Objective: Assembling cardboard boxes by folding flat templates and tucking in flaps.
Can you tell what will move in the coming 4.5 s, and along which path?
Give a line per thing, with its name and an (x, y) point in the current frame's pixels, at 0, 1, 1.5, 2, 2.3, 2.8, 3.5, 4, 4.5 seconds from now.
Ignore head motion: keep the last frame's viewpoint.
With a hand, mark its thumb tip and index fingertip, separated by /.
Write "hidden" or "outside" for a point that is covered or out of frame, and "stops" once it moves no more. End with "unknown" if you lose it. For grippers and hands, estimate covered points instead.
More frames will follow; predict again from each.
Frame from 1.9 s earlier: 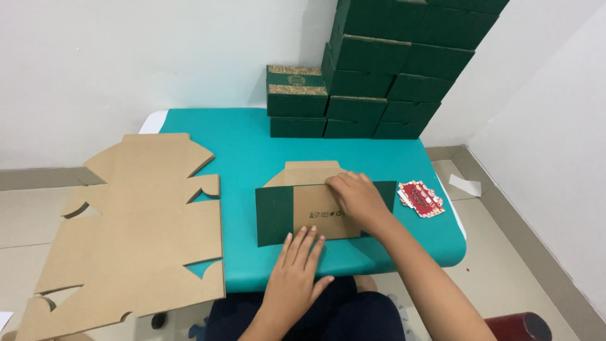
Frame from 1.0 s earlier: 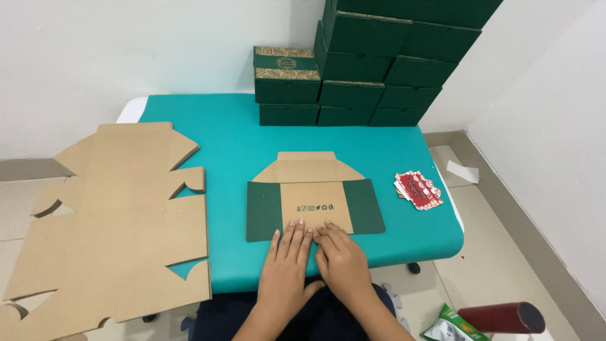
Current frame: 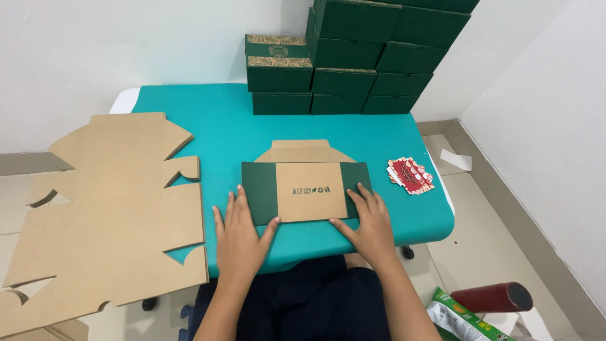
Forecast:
green and brown cardboard box template: (305, 187) (303, 182) (306, 184) (305, 184) (305, 184) (308, 184) (305, 178) (326, 159) (299, 186)
left hand: (279, 219)/(242, 188) (311, 256)/(279, 216) (317, 272)/(295, 221) (314, 274)/(297, 221) (312, 276)/(297, 221) (314, 270)/(297, 222) (292, 264)/(263, 227) (290, 274)/(267, 227) (228, 262)/(215, 222)
right hand: (332, 217)/(349, 191) (332, 216)/(335, 204) (315, 234)/(311, 220) (318, 234)/(314, 222) (348, 229)/(343, 220) (366, 177)/(371, 158) (355, 173)/(356, 162) (378, 163)/(382, 152) (289, 232)/(278, 214)

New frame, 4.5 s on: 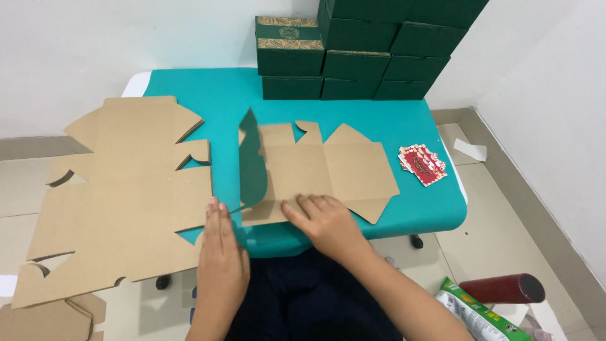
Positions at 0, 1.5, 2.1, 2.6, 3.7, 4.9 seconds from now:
green and brown cardboard box template: (308, 172) (293, 175) (296, 175) (292, 173) (294, 169) (295, 167)
left hand: (236, 247)/(223, 206) (242, 227)/(222, 201) (242, 228)/(222, 202) (241, 233)/(229, 202) (270, 231)/(244, 200) (319, 243)/(311, 193)
right hand: (297, 219)/(286, 200) (257, 210)/(244, 187) (247, 224)/(241, 205) (264, 237)/(265, 214) (310, 220)/(307, 199) (327, 186)/(326, 185)

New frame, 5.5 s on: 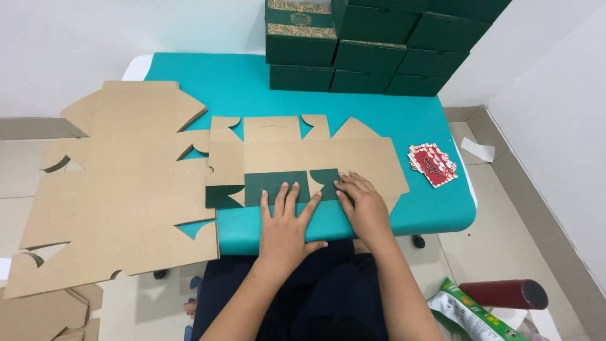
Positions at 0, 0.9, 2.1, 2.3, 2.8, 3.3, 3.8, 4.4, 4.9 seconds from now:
left hand: (324, 245)/(319, 193) (363, 243)/(341, 196) (378, 241)/(359, 195) (389, 232)/(391, 185) (396, 234)/(392, 183) (396, 233)/(389, 184) (397, 233)/(388, 190) (399, 233)/(389, 192) (402, 238)/(390, 193)
right hand: (340, 191)/(336, 184) (372, 194)/(374, 181) (385, 203)/(385, 192) (387, 205)/(385, 192) (403, 192)/(404, 174) (384, 185)/(400, 164) (365, 152)/(381, 133) (380, 154)/(385, 142) (382, 157)/(385, 149)

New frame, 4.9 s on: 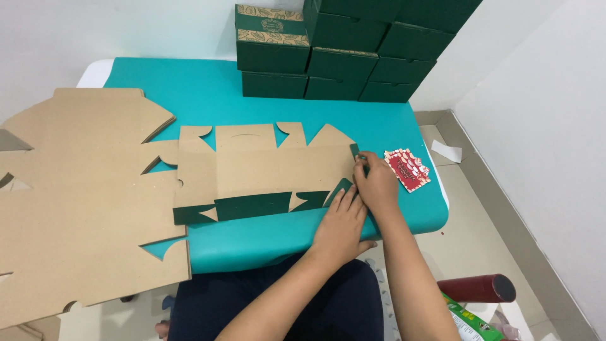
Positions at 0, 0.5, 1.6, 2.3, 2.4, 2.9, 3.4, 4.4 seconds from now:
green and brown cardboard box template: (271, 172) (269, 171) (304, 187) (274, 168) (276, 168) stops
left hand: (378, 245)/(365, 200) (380, 249)/(367, 197) (231, 250)/(237, 218) (203, 234)/(189, 210) (204, 233)/(192, 210) (227, 235)/(203, 214) (250, 240)/(216, 218) (247, 237)/(238, 206)
right hand: (357, 164)/(359, 156) (335, 142)/(344, 128) (314, 260)/(312, 247) (228, 218)/(238, 208) (228, 218)/(237, 208) (232, 217)/(227, 202) (250, 217)/(247, 209) (248, 234)/(246, 211)

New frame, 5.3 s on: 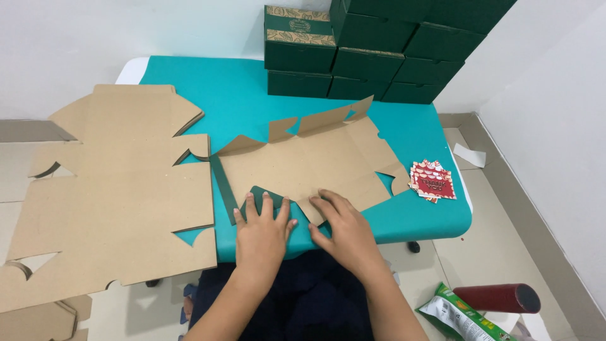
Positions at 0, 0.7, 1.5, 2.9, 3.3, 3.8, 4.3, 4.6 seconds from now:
left hand: (295, 219)/(285, 197) (302, 216)/(294, 193) (300, 219)/(291, 192) (301, 218)/(292, 192) (301, 218)/(292, 192) (301, 218)/(292, 191) (309, 221)/(293, 191) (308, 221)/(292, 191)
right hand: (311, 227)/(310, 200) (307, 190)/(304, 184) (304, 218)/(308, 189) (392, 175)/(391, 157) (345, 183)/(357, 165) (328, 197)/(334, 185) (333, 200)/(334, 184) (405, 172)/(410, 164)

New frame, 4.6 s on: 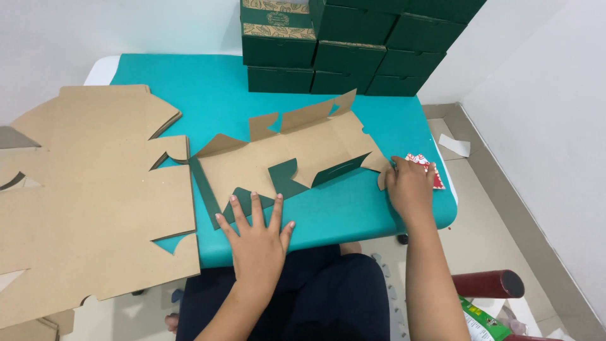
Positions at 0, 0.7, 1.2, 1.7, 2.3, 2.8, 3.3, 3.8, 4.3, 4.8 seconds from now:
green and brown cardboard box template: (287, 156) (294, 158) (295, 156) (295, 160) (294, 159) (290, 160) (291, 120) stops
left hand: (294, 223)/(276, 193) (294, 225)/(278, 194) (313, 235)/(304, 199) (328, 186)/(332, 169) (319, 177)/(313, 162) (319, 177)/(313, 163) (326, 137)/(321, 122) (326, 127)/(324, 117) (328, 141)/(329, 136) (328, 144)/(330, 143)
right hand: (390, 169)/(395, 161) (398, 167)/(395, 152) (384, 190)/(379, 180) (383, 179)/(386, 180) (384, 177)/(389, 168) (371, 178)/(368, 167) (359, 139)/(359, 137) (358, 129)/(356, 126) (356, 142)/(355, 136) (358, 142)/(348, 133)

